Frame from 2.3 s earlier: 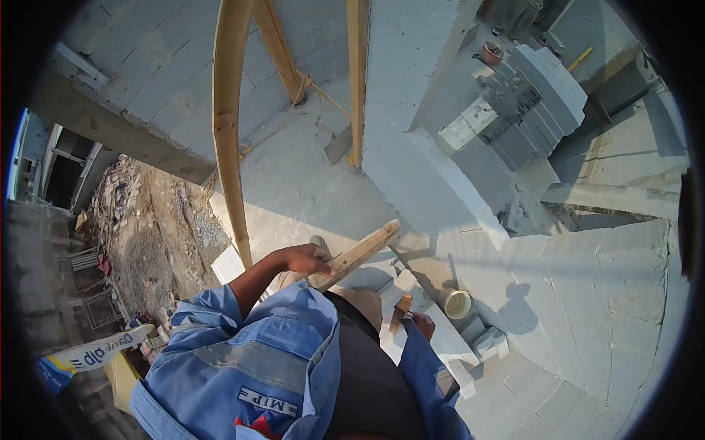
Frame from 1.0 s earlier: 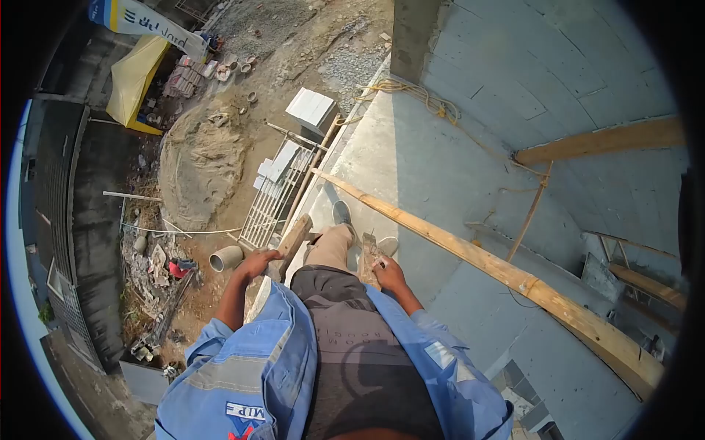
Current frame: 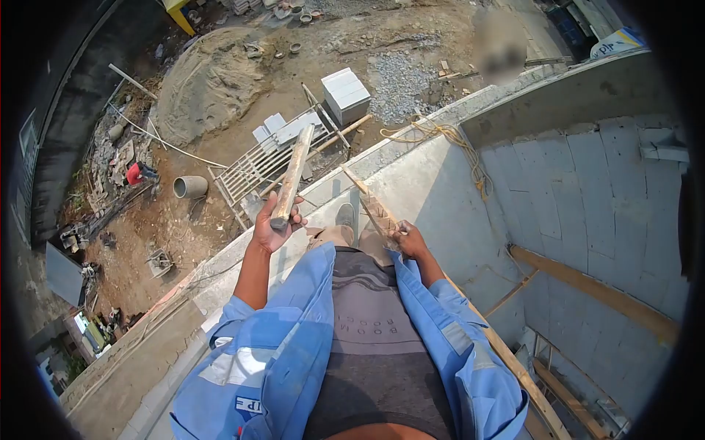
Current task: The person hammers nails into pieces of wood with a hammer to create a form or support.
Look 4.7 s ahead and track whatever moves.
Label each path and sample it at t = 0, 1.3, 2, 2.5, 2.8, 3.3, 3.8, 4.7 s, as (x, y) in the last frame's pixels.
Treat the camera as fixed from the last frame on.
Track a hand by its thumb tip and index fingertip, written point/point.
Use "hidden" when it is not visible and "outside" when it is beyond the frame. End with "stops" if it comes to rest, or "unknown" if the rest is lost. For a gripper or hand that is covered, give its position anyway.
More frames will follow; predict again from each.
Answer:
wide pale wooden plank: (293, 176) (485, 152) (541, 219) (551, 271) (544, 318) (544, 361) (537, 372) (558, 397)
narrow wooden strip with nails: (378, 214) (427, 264) (430, 253) (468, 284) (470, 308) (463, 316) (484, 369) (504, 434)
left hand: (273, 193)/(300, 199) (473, 156)/(463, 154) (537, 210)/(529, 202) (555, 262)/(549, 253) (549, 310)/(544, 301) (548, 356)/(541, 353) (538, 372)/(535, 366) (558, 395)/(554, 393)
right hand: (390, 233)/(394, 232) (435, 267)/(440, 266) (438, 257)/(434, 259) (481, 294)/(476, 291) (482, 320)/(477, 316) (474, 326)/(468, 323) (485, 378)/(482, 374) outside/(511, 438)

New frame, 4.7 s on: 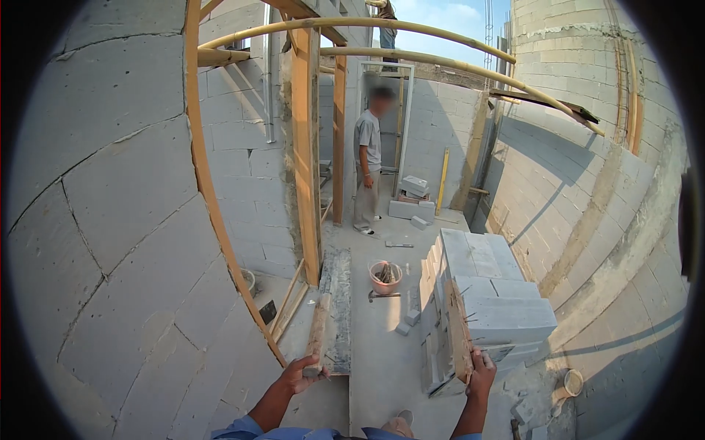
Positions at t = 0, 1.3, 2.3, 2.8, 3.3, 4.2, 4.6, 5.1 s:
wide pale wooden plank: (317, 334) (365, 267) (349, 293) (360, 301) (357, 301) (364, 278) (375, 297) (377, 326)
narrow wooden strip with nails: (458, 333) (419, 309) (382, 321) (369, 314) stops
left hand: (316, 358)/(321, 356) (369, 277)/(372, 282) (360, 295)/(357, 308) (366, 306)/(358, 315) (361, 309)/(351, 317) (363, 282)/(364, 291) (379, 310)/(368, 304) (377, 341)/(370, 332)
right hand: (476, 352)/(471, 352) (440, 270)/(438, 273) (390, 276)/(391, 275) (408, 302)/(413, 305) (408, 309)/(412, 312) (387, 329)/(389, 334) (400, 308)/(400, 311) (393, 303)/(394, 298)

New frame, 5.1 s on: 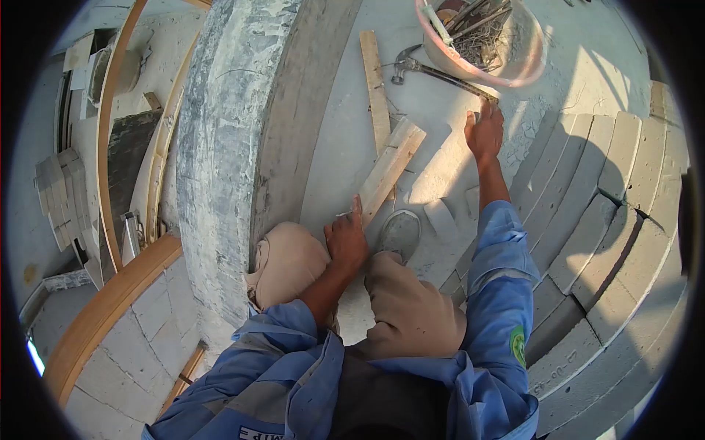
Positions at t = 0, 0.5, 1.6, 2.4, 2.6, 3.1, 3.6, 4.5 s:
wide pale wooden plank: (386, 173) (385, 169) (360, 190) (359, 188) (360, 185) (363, 183) (361, 186) (357, 174)
claw hammer: (441, 75) (429, 86) (383, 259) (358, 164) (363, 145) (360, 152) (340, 170) (300, 226)
left hand: (361, 231)/(353, 195) (388, 226)/(362, 203) (377, 240)/(358, 213) (368, 233)/(360, 210) (368, 232)/(359, 209) (365, 229)/(360, 210) (377, 235)/(356, 217) (375, 233)/(354, 215)
right hand: (469, 114)/(481, 100) (457, 121)/(468, 114) (417, 193)/(417, 213) (350, 69)/(363, 96) (363, 47)/(371, 75) (389, 56)/(385, 88) (346, 78)/(352, 103) (318, 132)/(341, 169)

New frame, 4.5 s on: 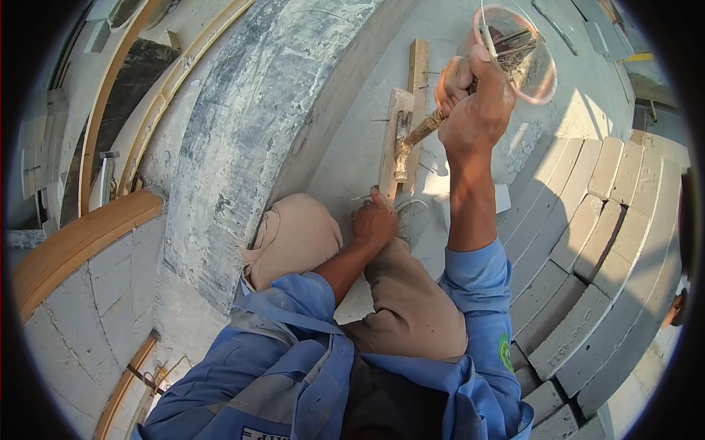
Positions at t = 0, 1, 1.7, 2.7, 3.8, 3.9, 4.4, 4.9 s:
wide pale wooden plank: (394, 145) (381, 147) (394, 142) (397, 140) (411, 138) (411, 138) (411, 138) (403, 147)
claw hammer: (424, 129) (396, 136) (402, 132) (462, 178) (493, 209) (504, 213) (514, 212) (489, 234)
small metal nail: hidden hidden hidden hidden (442, 177) (465, 149) hidden hidden
left hand: (391, 213)/(370, 192) (396, 218)/(367, 182) (401, 216)/(376, 179) (405, 203)/(385, 175) (449, 161)/(453, 168) (468, 154)/(468, 160) (441, 146)/(421, 128) (415, 159)/(399, 138)
right hand: (471, 56)/(464, 95) (437, 104)/(436, 132) (453, 124)/(441, 145) (526, 201)/(499, 205) (508, 226)/(498, 235) (512, 222)/(503, 232) (536, 215)/(519, 228) (509, 211)/(495, 225)

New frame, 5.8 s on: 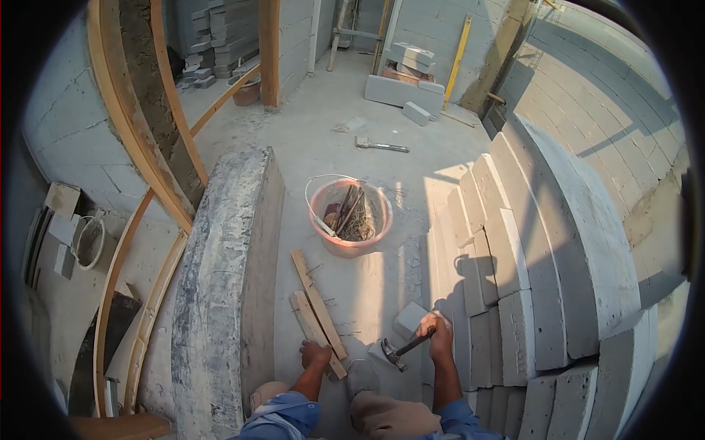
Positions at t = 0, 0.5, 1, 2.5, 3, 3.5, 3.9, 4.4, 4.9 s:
wide pale wooden plank: (316, 333) (309, 301) (326, 301) (309, 308) (309, 303) (314, 316) (314, 317) (304, 317) (302, 324)
claw hammer: (409, 345) (404, 346) (414, 361) (389, 283) (361, 342) (363, 342) (365, 346) (370, 345) (344, 404)
left hand: (329, 347)/(305, 345) (319, 327)/(297, 315) (324, 335)/(305, 321) (302, 328)/(294, 343) (300, 317)/(296, 328) (304, 327)/(293, 337) (308, 329)/(292, 342) (304, 331)/(296, 341) (301, 335)/(291, 343)
right hand: (434, 316)/(425, 322) (438, 324)/(426, 330) (455, 361)/(441, 356) (379, 311)/(367, 311) (356, 358)/(360, 366) (356, 363)/(359, 366) (358, 366)/(362, 370) (364, 367)/(370, 375) (347, 423)/(359, 424)

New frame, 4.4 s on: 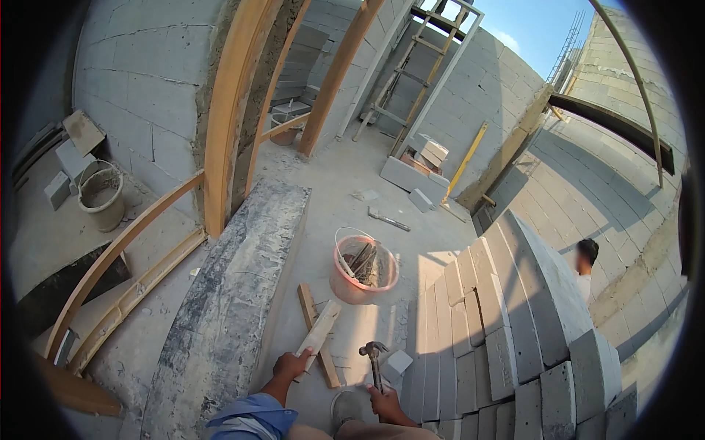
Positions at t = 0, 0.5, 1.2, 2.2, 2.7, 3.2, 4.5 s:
wide pale wooden plank: (315, 338) (310, 344) (310, 344) (309, 349) (306, 352) (305, 354) (334, 358)
claw hammer: (376, 368) (349, 417) (380, 356) (366, 337) (385, 339) (380, 334) (364, 391)
left hand: (311, 350)/(294, 361) (305, 355)/(287, 363) (304, 354)/(287, 368) (301, 361)/(283, 372) (299, 365)/(280, 374) (298, 367)/(277, 377) (318, 393)/(313, 388)
right hand: (367, 387)/(370, 396) (352, 434)/(360, 438) (380, 369)/(374, 379) (365, 354)/(356, 359) (372, 358)/(359, 364) (369, 354)/(358, 363) (330, 390)/(321, 386)

